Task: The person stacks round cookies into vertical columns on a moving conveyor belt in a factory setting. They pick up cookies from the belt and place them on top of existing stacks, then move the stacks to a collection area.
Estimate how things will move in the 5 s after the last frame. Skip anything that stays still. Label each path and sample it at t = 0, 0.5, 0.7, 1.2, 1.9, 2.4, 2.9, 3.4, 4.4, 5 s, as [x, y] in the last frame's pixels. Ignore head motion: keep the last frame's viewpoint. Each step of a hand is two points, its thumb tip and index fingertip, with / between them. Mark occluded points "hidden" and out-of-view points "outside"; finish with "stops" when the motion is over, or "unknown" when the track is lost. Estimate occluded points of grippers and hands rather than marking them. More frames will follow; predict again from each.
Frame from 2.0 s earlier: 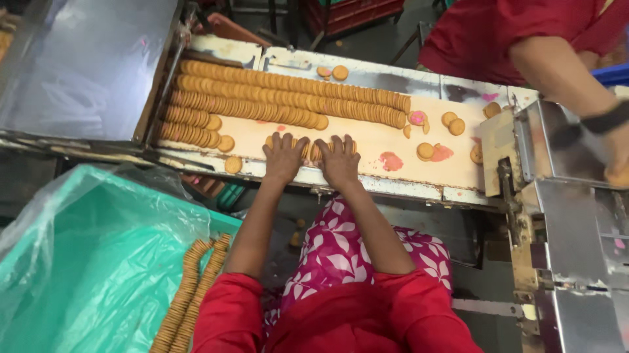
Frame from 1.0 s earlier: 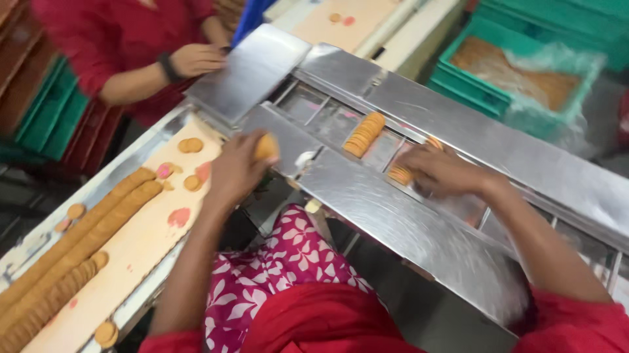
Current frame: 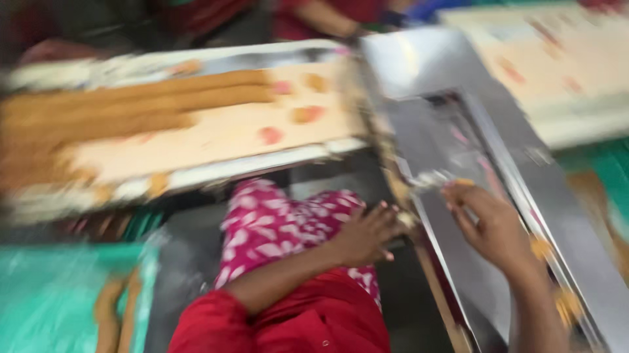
small bunch of cookies: [158, 183] [158, 183] [174, 169] [183, 167] hidden hidden hidden hidden hidden hidden
stack of round cookies: hidden hidden hidden hidden [147, 112] [147, 112] [153, 121] [167, 137] [178, 132] [228, 131]
stack of round cookies: hidden hidden hidden hidden [189, 103] [186, 101] [188, 114] [196, 123] [263, 111] [484, 166]
left hand: [389, 260]/[408, 225] [246, 195]/[243, 172] [187, 173]/[179, 154] [190, 169]/[184, 162] [205, 122]/[190, 110] [197, 111]/[181, 98] [135, 130]/[140, 111] [186, 148]/[168, 121] [191, 143]/[179, 123] [239, 141]/[228, 118]
right hand: [453, 210]/[448, 194] [265, 131]/[257, 127] [244, 123]/[238, 115] [217, 148]/[207, 144] [242, 121]/[241, 112] [210, 112]/[211, 102] [204, 131]/[203, 105] [196, 143]/[195, 119] [256, 132]/[253, 107] [468, 176]/[470, 147]

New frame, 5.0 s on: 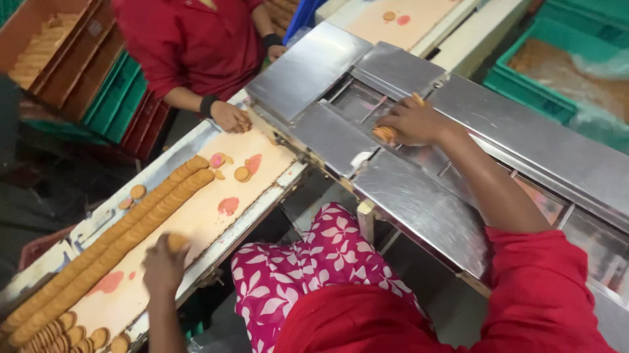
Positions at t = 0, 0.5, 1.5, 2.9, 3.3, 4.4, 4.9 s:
stack of round cookies: [175, 244] [379, 123] hidden hidden hidden hidden hidden
stack of round cookies: [395, 126] [407, 143] hidden hidden hidden hidden hidden
single round cookie: [120, 344] [120, 344] [120, 344] [130, 346] [133, 308] hidden hidden
short stack of cookies: hidden hidden [316, 221] [342, 163] [340, 175] [334, 205] [324, 189]
left hand: [190, 245]/[168, 233] [389, 133]/[377, 111] [320, 228]/[304, 227] outside [129, 312]/[122, 316] [252, 269]/[244, 260] [131, 338]/outside
right hand: [390, 142]/[374, 118] [431, 106]/[413, 90] [321, 196]/[314, 189] [341, 169]/[337, 161] [338, 181]/[333, 173] [332, 198]/[319, 187] [281, 149]/[273, 132]

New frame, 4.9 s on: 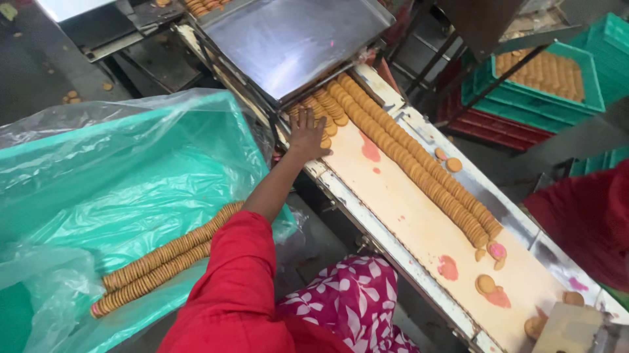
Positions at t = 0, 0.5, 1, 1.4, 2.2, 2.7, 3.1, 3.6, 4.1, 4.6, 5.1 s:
stack of round cookies: [310, 126] [295, 124] [305, 126] [410, 209] outside outside outside outside outside outside outside
left hand: [331, 152]/[322, 113] [319, 142]/[310, 117] [303, 146]/[288, 130] [380, 200]/[379, 183] outside outside outside outside outside outside outside
right hand: [543, 318]/[566, 310] [521, 268]/[541, 259] outside/[572, 351] outside outside outside outside outside outside outside outside

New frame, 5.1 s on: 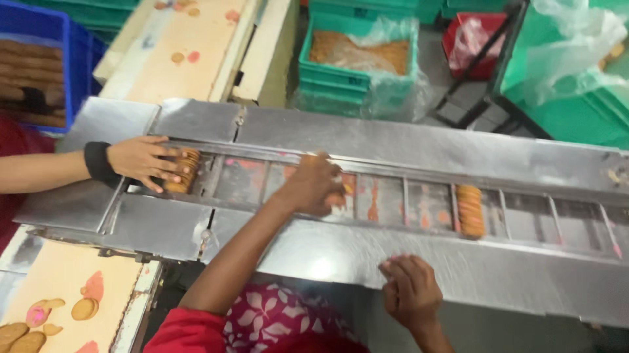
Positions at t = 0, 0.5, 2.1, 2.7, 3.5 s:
short stack of cookies: hidden hidden hidden outside [288, 291]
stack of round cookies: [329, 184] [373, 192] [390, 251] stops
left hand: [332, 206]/[342, 195] [367, 187]/[397, 150] [258, 336]/[262, 320] [205, 346]/[225, 320] [145, 165]/[175, 170]

